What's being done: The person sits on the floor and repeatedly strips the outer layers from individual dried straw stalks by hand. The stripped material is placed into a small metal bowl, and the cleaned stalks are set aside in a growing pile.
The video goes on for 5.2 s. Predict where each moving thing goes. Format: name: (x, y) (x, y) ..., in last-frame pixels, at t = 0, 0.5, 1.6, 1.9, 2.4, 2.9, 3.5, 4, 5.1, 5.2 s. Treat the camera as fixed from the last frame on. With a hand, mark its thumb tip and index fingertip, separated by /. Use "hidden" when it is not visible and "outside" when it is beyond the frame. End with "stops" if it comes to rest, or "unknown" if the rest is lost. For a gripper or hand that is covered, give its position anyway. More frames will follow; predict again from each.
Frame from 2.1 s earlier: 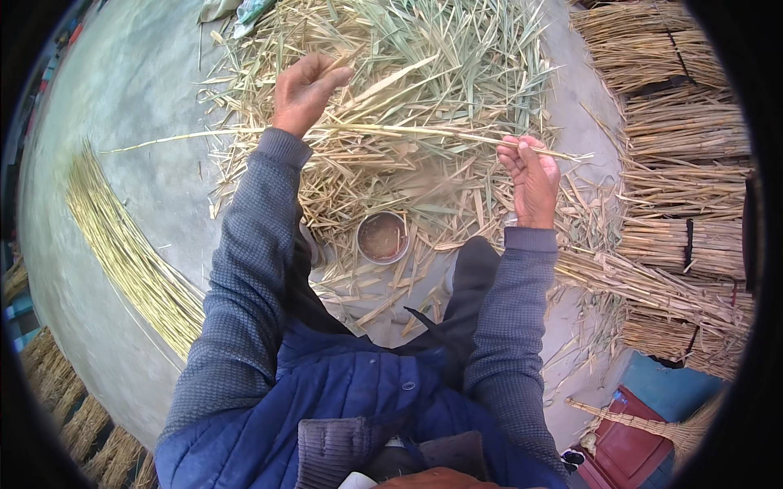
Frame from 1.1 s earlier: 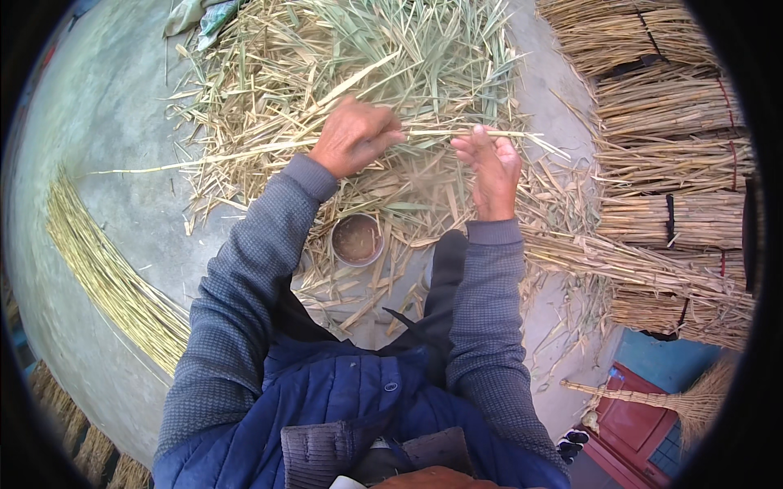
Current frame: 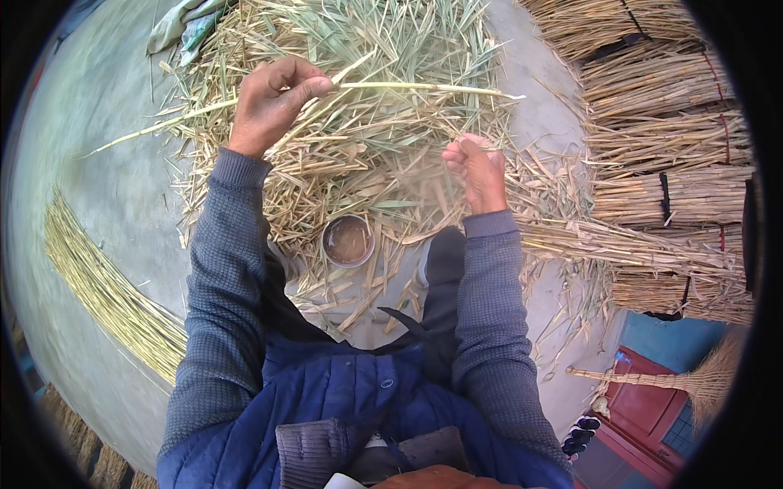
thin dried straw stalk: (321, 87) (297, 131) (268, 127) (212, 167) (156, 344) hidden hidden hidden hidden hidden
heap of stripped leaves and husks: (349, 95) (349, 95) (349, 95) (349, 95) (349, 95) (349, 95) (335, 152) (328, 112) (335, 79) (335, 79)
left hand: (335, 87)/(327, 85) (359, 130)/(350, 122) (317, 122)/(307, 117) (228, 170)/(228, 167) (178, 361)/(176, 361) (167, 278)/(165, 267) (304, 245)/(310, 241) (304, 139)/(311, 129) (310, 139)/(309, 137) (309, 150)/(307, 148)
right hand: (461, 137)/(460, 136) (463, 120)/(459, 114) (497, 127)/(514, 124) (431, 132)/(447, 117) (397, 158)/(406, 144) (384, 217)/(392, 219) (352, 217)/(361, 215) (340, 129)/(343, 128) (437, 203)/(433, 196) (443, 206)/(439, 199)

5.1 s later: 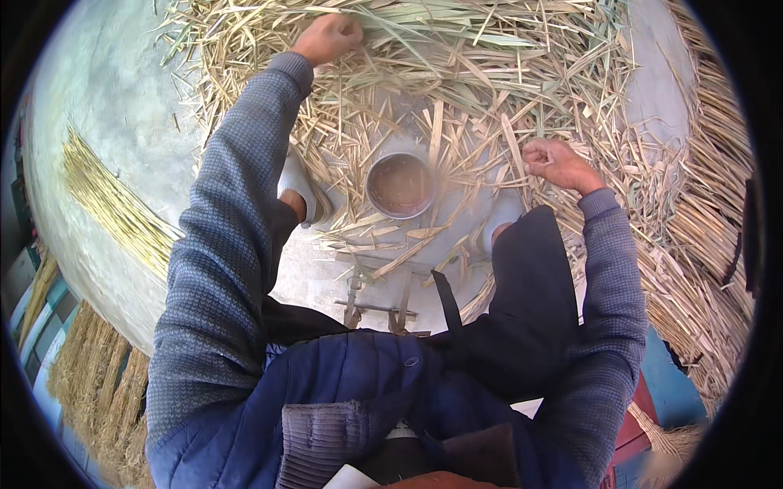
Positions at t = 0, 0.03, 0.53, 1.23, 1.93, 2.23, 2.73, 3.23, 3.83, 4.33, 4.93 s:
long dried straw stalk: hidden hidden hidden hidden (702, 287) (718, 340) (710, 228) (679, 214) (685, 199) (666, 179) (684, 196)
left hand: (359, 44)/(358, 39) (357, 58)/(355, 55) (393, 194)/(390, 192) (395, 166)/(398, 159) (470, 190)/(479, 115) (434, 200)/(433, 132) (350, 95)/(351, 79) outside (374, 72)/(366, 10) (376, 42)/(376, 38) (363, 85)/(342, 66)
right hand: (527, 169)/(522, 154) (533, 175)/(528, 160) (565, 252)/(567, 245) (627, 261)/(627, 262) (713, 294)/(709, 274) (730, 336)/(726, 290) (731, 224)/(705, 198) (691, 193)/(673, 183) (686, 184)/(660, 143) (671, 159)/(632, 135) (689, 193)/(675, 157)

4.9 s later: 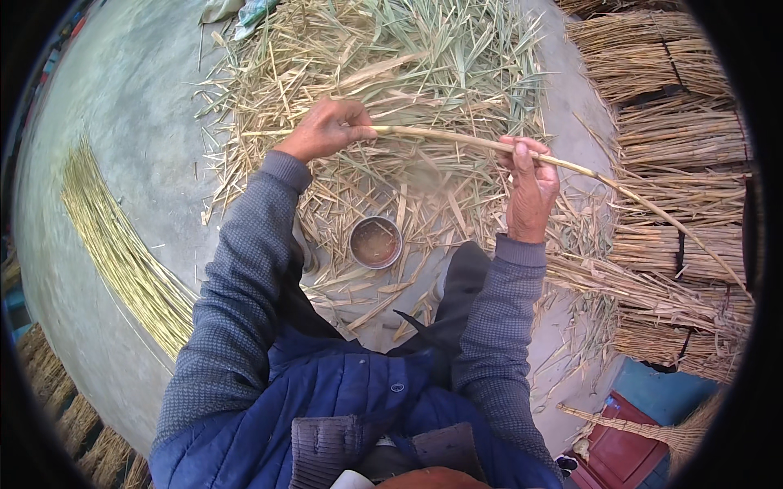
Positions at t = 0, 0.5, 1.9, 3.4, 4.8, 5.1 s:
long dried straw stalk: (529, 153) (506, 149) (491, 148) (483, 155) (476, 159) (455, 153)
left hand: (376, 138)/(365, 130) (409, 144)/(405, 126) (390, 137)/(386, 120) (347, 98)/(335, 102) (350, 91)/(344, 91) (318, 98)/(308, 95)
right hand: (520, 143)/(515, 139) (501, 140)/(495, 142) (515, 135)/(504, 154) (503, 155)/(498, 153) (482, 146)/(470, 154) (484, 144)/(472, 154)

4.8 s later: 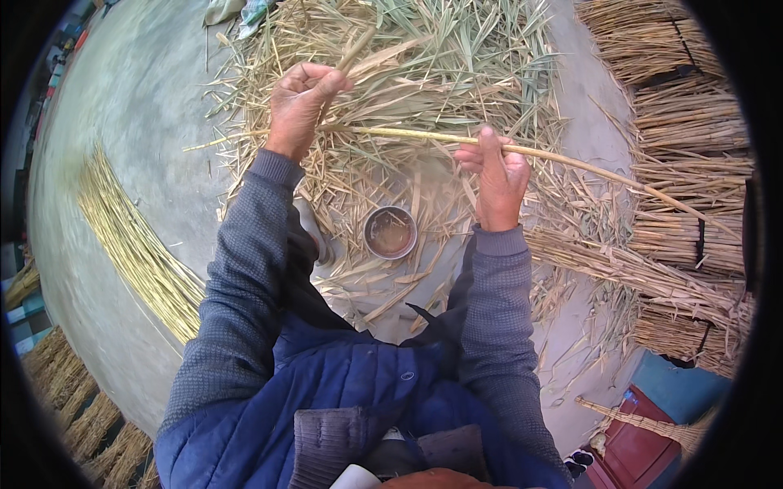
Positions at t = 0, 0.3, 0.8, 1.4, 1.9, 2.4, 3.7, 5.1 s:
long dried straw stalk: (483, 143) (460, 137) (463, 127) (462, 127) (460, 126) (461, 129) (483, 129) (459, 127)
left hand: (347, 80)/(343, 80) (319, 90)/(309, 88) (374, 134)/(373, 118) (368, 127)/(366, 122) (366, 123)/(365, 112) (352, 91)/(350, 92) (359, 96)/(352, 88) (387, 135)/(383, 121)
right hand: (488, 129)/(477, 138) (490, 126)/(479, 138) (500, 123)/(494, 125) (501, 125)/(496, 122) (516, 125)/(508, 123) (520, 124)/(512, 124) (511, 119)/(498, 129) (507, 123)/(503, 122)

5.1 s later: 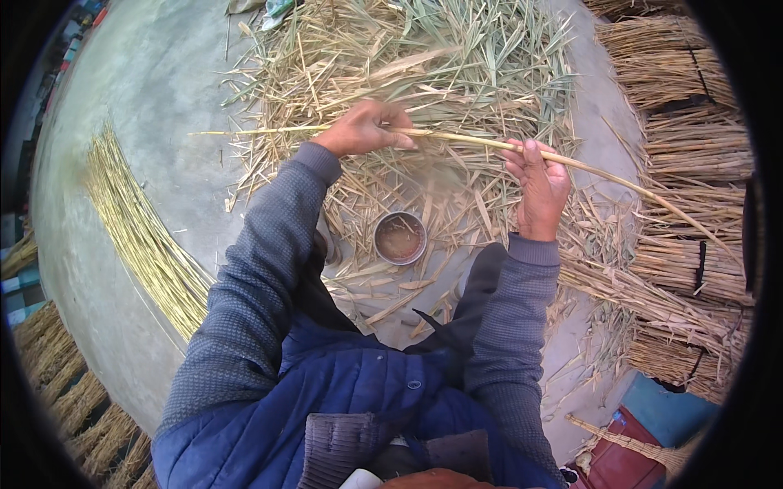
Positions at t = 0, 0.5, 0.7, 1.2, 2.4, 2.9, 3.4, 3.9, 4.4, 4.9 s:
long dried straw stalk: (483, 141) (489, 141) (492, 143) (494, 142) (494, 138) (483, 134) (473, 141) (462, 140) (456, 133) (460, 133)
left hand: (412, 142)/(408, 127) (422, 138)/(415, 131) (420, 137)/(411, 131) (337, 62)/(335, 65) (401, 138)/(390, 123) (402, 132)/(392, 120) (451, 149)/(449, 141) (420, 153)/(411, 133) (402, 122)/(398, 117) (388, 104)/(381, 89)
right hand: (531, 142)/(526, 140) (543, 145)/(537, 141) (542, 150)/(536, 144) (562, 163)/(564, 153) (544, 147)/(547, 141) (550, 144)/(548, 139) (500, 143)/(497, 135) (511, 146)/(509, 139) (521, 145)/(518, 137) (527, 139)/(526, 136)

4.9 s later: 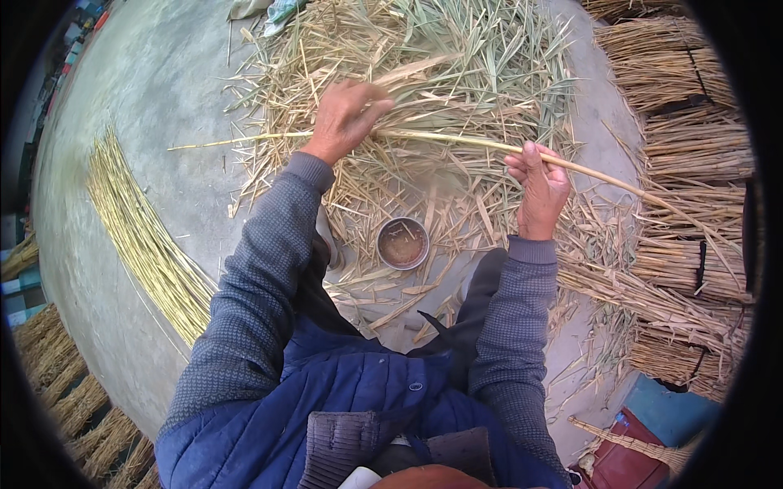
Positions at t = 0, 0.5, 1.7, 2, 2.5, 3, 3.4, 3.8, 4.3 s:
long dried straw stalk: (462, 139) (461, 134) (454, 144) (448, 140) (441, 136) (437, 140) (442, 144) (439, 148) (425, 138)
left hand: (392, 111)/(385, 96) (399, 133)/(390, 121) (386, 98)/(381, 96) (444, 146)/(436, 132) (409, 144)/(396, 130) (454, 147)/(444, 140) (451, 146)/(442, 140) (362, 81)/(359, 82) (416, 147)/(413, 137)
right hand: (528, 145)/(527, 142) (547, 149)/(543, 145) (539, 156)/(535, 153) (500, 148)/(497, 142) (542, 149)/(530, 148) (527, 150)/(513, 149) (525, 152)/(512, 150) (538, 159)/(528, 156) (544, 156)/(538, 148)

